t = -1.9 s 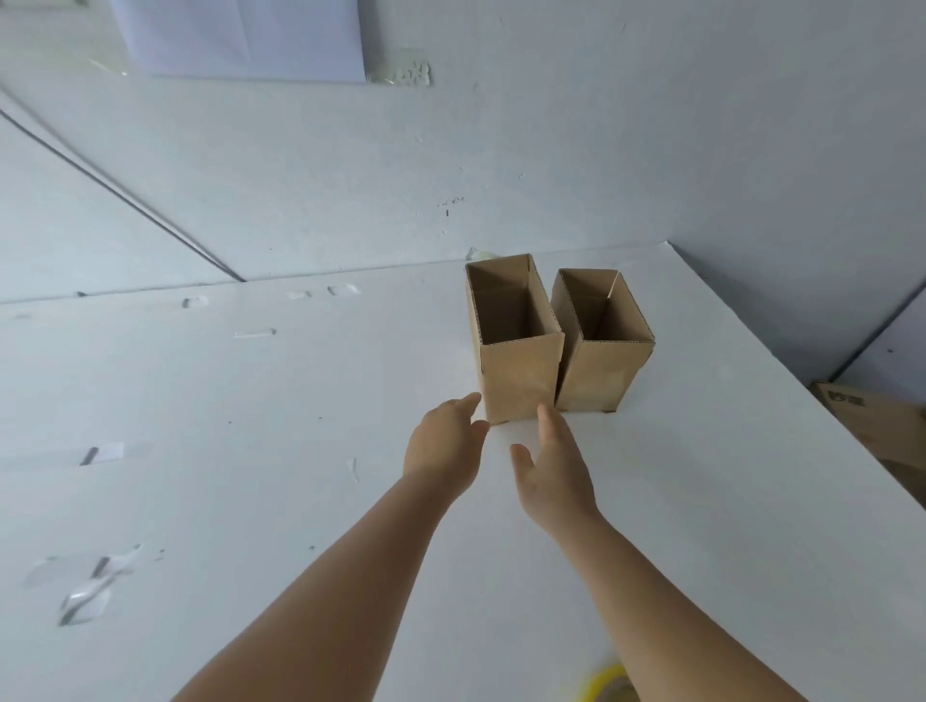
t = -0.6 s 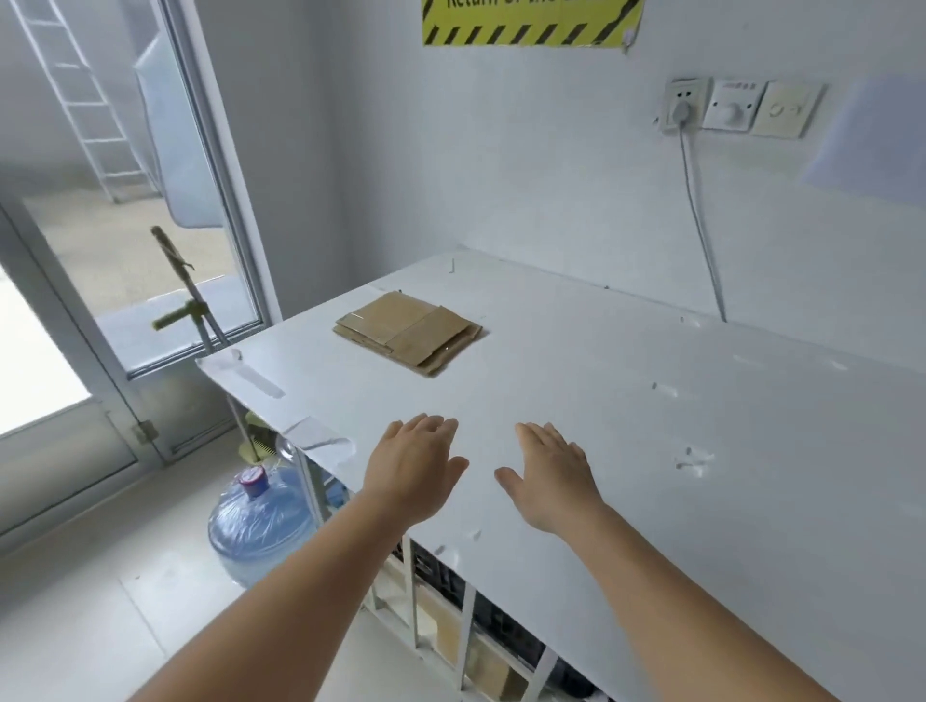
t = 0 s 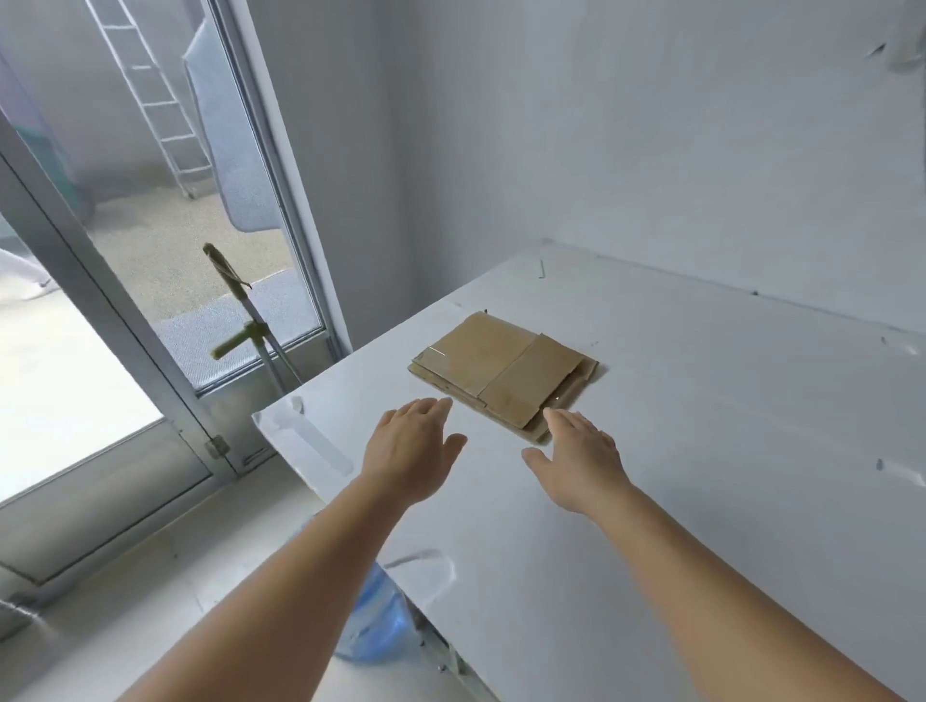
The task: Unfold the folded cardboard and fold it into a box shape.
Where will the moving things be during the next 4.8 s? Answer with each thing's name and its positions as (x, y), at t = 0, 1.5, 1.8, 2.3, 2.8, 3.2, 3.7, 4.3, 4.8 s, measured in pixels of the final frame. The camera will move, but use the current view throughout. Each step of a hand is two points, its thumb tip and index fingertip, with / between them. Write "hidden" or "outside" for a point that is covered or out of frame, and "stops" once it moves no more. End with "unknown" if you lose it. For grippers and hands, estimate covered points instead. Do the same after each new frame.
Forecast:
folding brown cardboard box: (501, 365) (572, 384) (692, 452) outside outside outside outside hidden hidden
left hand: (462, 424)/(448, 384) (501, 393)/(495, 345) (608, 475)/(598, 405) outside outside outside outside unknown
right hand: (526, 440)/(548, 402) (566, 420)/(616, 395) (708, 532)/(788, 507) outside unknown

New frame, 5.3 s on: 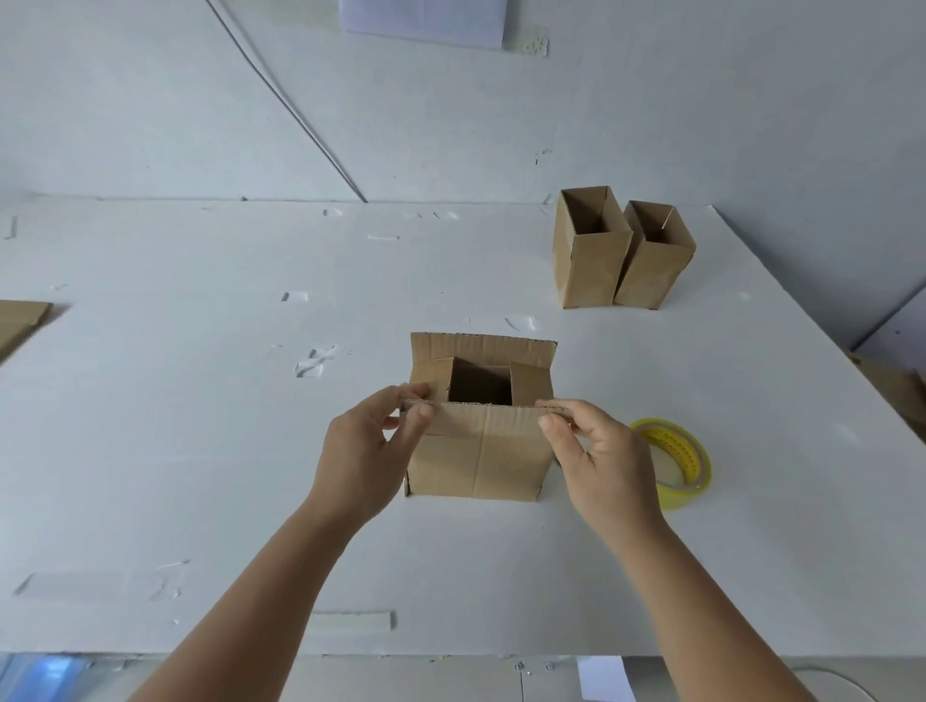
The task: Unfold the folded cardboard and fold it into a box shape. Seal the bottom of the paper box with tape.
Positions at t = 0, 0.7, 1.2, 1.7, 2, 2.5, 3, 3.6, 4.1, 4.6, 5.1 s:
yellow tape roll: (668, 462) (668, 462) (668, 462) (661, 460) (661, 428) (523, 340) (515, 343) (495, 332) (483, 326) (470, 339) (468, 351)
left hand: (428, 405)/(432, 415) (443, 398)/(461, 387) (484, 445)/(502, 395) (498, 431)/(499, 394) (503, 431)/(504, 391) (485, 406)/(460, 328) (456, 349)/(461, 360) (431, 338)/(423, 353) (411, 334)/(413, 347) (390, 350)/(389, 366) (378, 373)/(384, 384)
right hand: (543, 415)/(536, 406) (540, 403)/(522, 392) (528, 412)/(520, 382) (667, 493)/(642, 463) (655, 455)/(654, 462) (507, 381)/(508, 354) (486, 395)/(492, 373) (505, 360)/(535, 327) (513, 327)/(515, 310) (490, 356)/(505, 321) (492, 354)/(507, 304)

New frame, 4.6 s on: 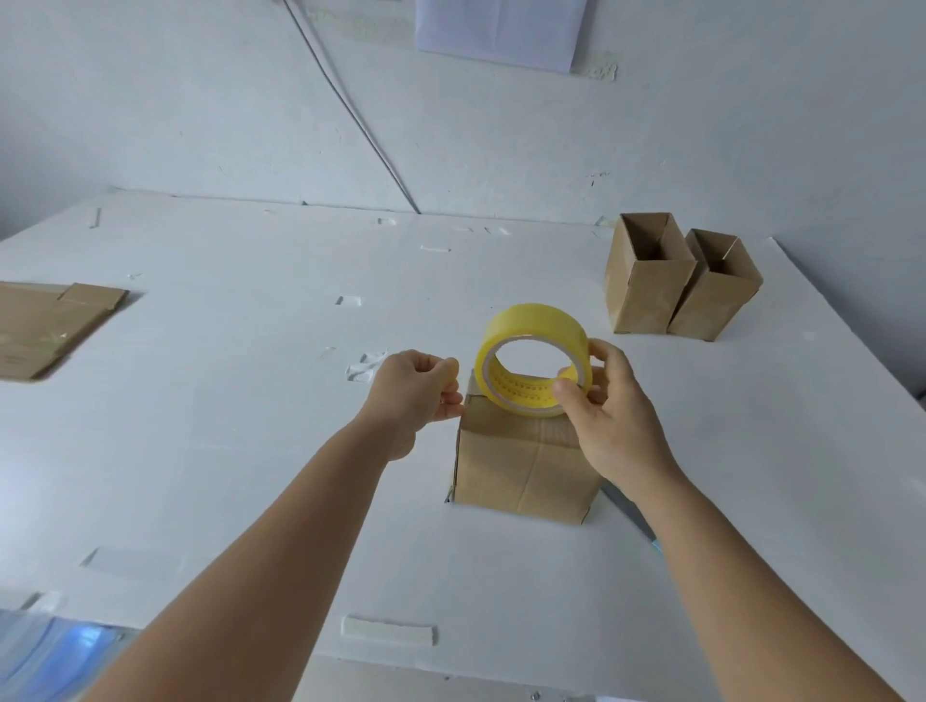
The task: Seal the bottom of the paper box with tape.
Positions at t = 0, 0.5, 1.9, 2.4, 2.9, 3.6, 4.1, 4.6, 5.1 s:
folding brown cardboard box: (524, 456) (524, 456) (522, 463) (529, 447) (531, 442) (534, 442) (509, 440) (497, 438) (513, 468)
yellow tape roll: (532, 359) (526, 372) (524, 370) (634, 391) (699, 420) (667, 447) (666, 440) (665, 453) (671, 432)
left hand: (453, 364)/(452, 380) (438, 385)/(443, 396) (525, 459)/(510, 359) (516, 459)/(506, 359) (513, 460)/(507, 365) (542, 457)/(521, 354) (637, 466)/(622, 366) (618, 457)/(606, 368) (614, 419)/(614, 387)
right hand: (556, 378)/(572, 344) (559, 377)/(577, 328) (544, 377)/(560, 352) (643, 361)/(631, 337) (666, 392)/(664, 369) (641, 421)/(630, 403) (624, 420)/(621, 404) (621, 427)/(615, 423) (661, 397)/(632, 405)

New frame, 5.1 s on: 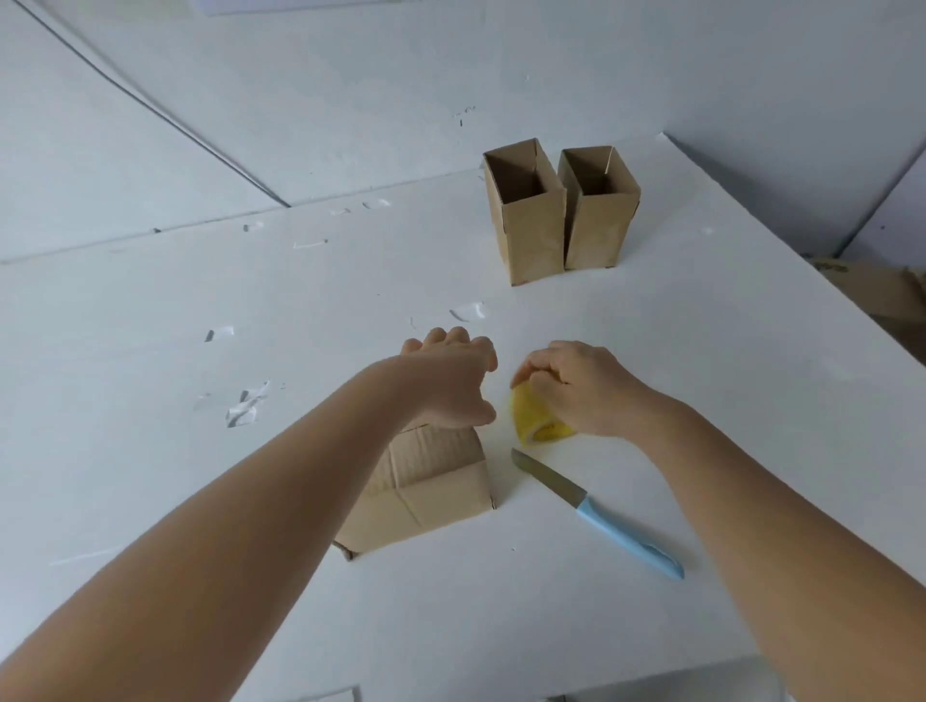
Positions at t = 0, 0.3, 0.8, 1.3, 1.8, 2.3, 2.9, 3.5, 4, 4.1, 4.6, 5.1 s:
yellow tape roll: (541, 410) (535, 408) (552, 389) (554, 386) (559, 381) (550, 384) (559, 365) (550, 329) (447, 323) (443, 314) (423, 311) (329, 314)
knife with blue handle: (595, 512) (595, 512) (595, 512) (575, 492) (575, 472) (590, 494) (566, 485) stops
left hand: (493, 404)/(493, 363) (513, 409)/(533, 409) (523, 397)/(531, 395) (521, 396)/(530, 391) (525, 394)/(534, 388) (525, 396)/(532, 385) (529, 387)/(530, 377) (525, 354)/(526, 347) (425, 352)/(430, 345) (420, 348)/(423, 337) (412, 343)/(416, 337) (334, 356)/(338, 341)
right hand: (536, 365)/(511, 380) (531, 369)/(525, 359) (542, 446)/(590, 418) (598, 491)/(577, 483) (590, 469)/(549, 423) (557, 474)/(536, 451) (526, 419)/(516, 435) (480, 405)/(473, 420) (473, 413)/(473, 435) (462, 412)/(457, 429) (479, 407)/(462, 384) (402, 349)/(384, 378)

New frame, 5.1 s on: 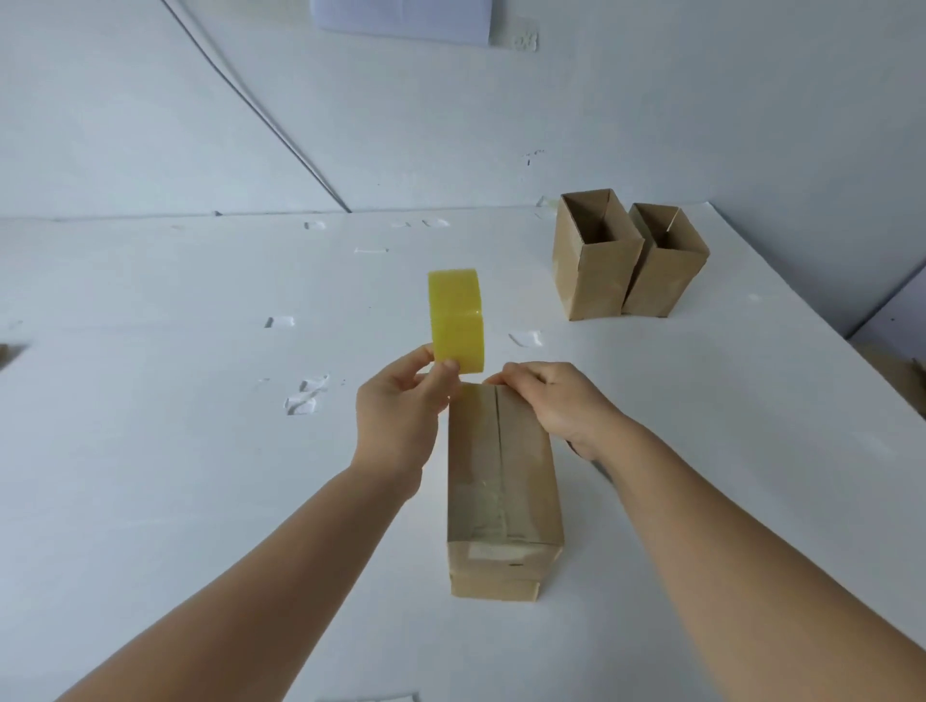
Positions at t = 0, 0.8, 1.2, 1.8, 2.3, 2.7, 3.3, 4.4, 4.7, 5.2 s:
folding brown cardboard box: (501, 485) (494, 481) (494, 481) (494, 481) (494, 481) (494, 481) (494, 481) (481, 500) stops
yellow tape roll: (456, 320) (536, 339) (533, 334) (592, 371) (583, 398) (578, 405) (563, 425) (556, 428) (574, 429) (587, 422)
left hand: (451, 360)/(461, 346) (473, 371)/(465, 373) (467, 370)/(466, 379) (414, 389)/(416, 393) (411, 385)/(413, 393) (409, 388)/(410, 395) (433, 397)/(408, 410) (548, 423)/(529, 372) (541, 422)/(529, 380) (577, 394)/(575, 378)
right hand: (502, 363)/(480, 388) (561, 322)/(557, 278) (573, 270)/(550, 278) (563, 348)/(565, 334) (558, 351)/(559, 364) (552, 358)/(552, 373) (539, 378)/(537, 393) (550, 382)/(544, 390) (551, 396)/(556, 406) (589, 368)/(585, 391)

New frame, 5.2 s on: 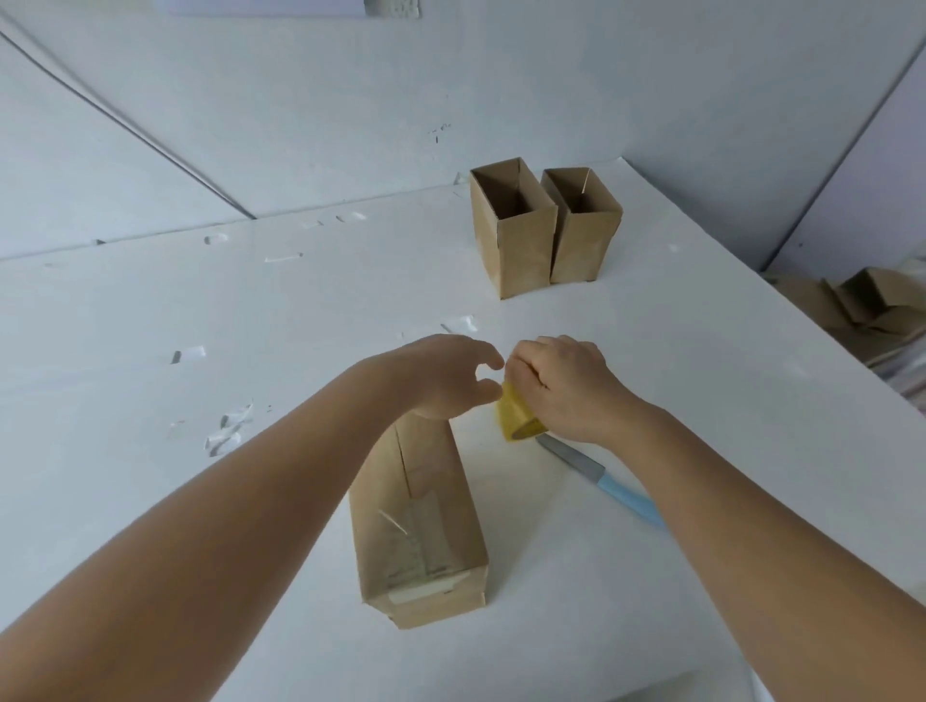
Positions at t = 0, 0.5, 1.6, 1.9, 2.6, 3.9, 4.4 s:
folding brown cardboard box: (418, 510) (417, 513) (430, 523) (433, 524) (454, 517) (447, 507) (445, 509)
yellow tape roll: (521, 410) (533, 394) (548, 392) (549, 394) (536, 364) (438, 276) (381, 318)
knife with blue handle: (608, 481) (608, 481) (610, 512) (568, 487) (562, 476) (615, 522) (615, 522)
left hand: (504, 384)/(504, 365) (510, 403)/(519, 402) (512, 403)/(523, 394) (517, 404)/(528, 391) (514, 383)/(515, 369) (430, 311)/(432, 302) (379, 362)/(382, 346)
right hand: (513, 354)/(516, 377) (515, 386)/(535, 312) (600, 497)/(576, 475) (570, 465)/(529, 419) (572, 464)/(531, 452) (466, 413)/(462, 433) (473, 408)/(458, 395)

